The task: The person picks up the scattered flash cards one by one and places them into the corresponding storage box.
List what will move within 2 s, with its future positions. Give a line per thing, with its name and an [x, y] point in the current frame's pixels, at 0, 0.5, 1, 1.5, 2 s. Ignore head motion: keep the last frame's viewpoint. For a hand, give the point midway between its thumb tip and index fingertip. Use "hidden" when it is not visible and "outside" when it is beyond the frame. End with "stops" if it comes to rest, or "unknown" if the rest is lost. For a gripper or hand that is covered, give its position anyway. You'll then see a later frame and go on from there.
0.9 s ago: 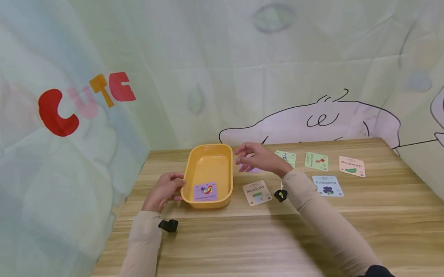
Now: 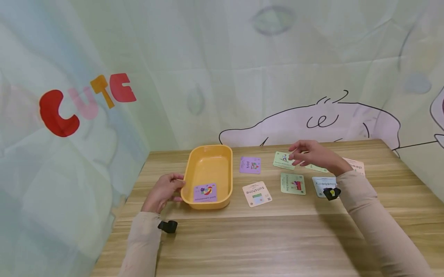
right hand: [280, 154] [306, 155] [319, 156] [328, 156] [331, 156]

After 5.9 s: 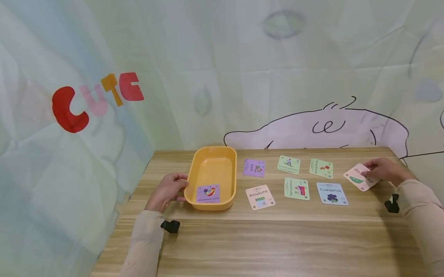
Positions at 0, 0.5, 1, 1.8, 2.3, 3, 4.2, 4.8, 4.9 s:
pink dewdrop flash card: hidden hidden hidden [360, 174] [358, 172] [352, 169] [342, 168] [335, 166] [334, 166]

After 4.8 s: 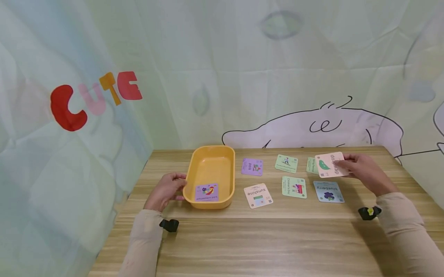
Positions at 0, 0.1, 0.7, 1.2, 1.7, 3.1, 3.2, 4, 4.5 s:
pink dewdrop flash card: [332, 165] [330, 165] [324, 163] [319, 160] [313, 160] [298, 160] [297, 160] [289, 161] [285, 162]
right hand: [324, 160] [323, 160] [316, 158] [311, 156] [306, 155] [292, 156] [291, 156] [283, 156] [278, 156]

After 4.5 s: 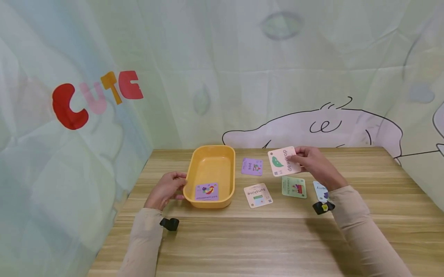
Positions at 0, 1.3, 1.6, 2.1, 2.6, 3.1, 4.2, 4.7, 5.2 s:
pink dewdrop flash card: [284, 162] [266, 163] [261, 163] [256, 165] [251, 167] [246, 168] [236, 170] [231, 171] [228, 172]
right hand: [278, 156] [261, 157] [256, 158] [250, 160] [245, 162] [241, 163] [230, 165] [227, 166] [223, 167]

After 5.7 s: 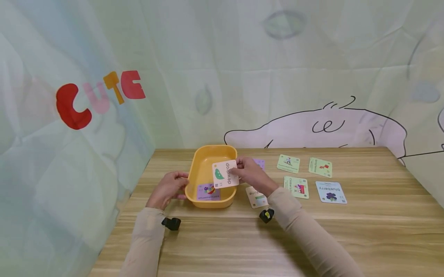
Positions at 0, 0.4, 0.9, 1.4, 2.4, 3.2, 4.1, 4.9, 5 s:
pink dewdrop flash card: [225, 174] [223, 175] [221, 176] [218, 177] [219, 176] [219, 176] [219, 178] [207, 190] [207, 190]
right hand: [221, 168] [218, 170] [217, 171] [214, 172] stops

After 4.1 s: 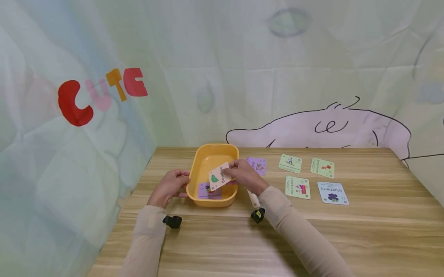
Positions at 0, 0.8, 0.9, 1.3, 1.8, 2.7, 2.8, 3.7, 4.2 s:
pink dewdrop flash card: [220, 177] [208, 188] stops
right hand: [215, 172] [214, 172] [214, 172] [214, 172] [214, 171] [217, 170] [217, 170] [235, 165] [252, 162]

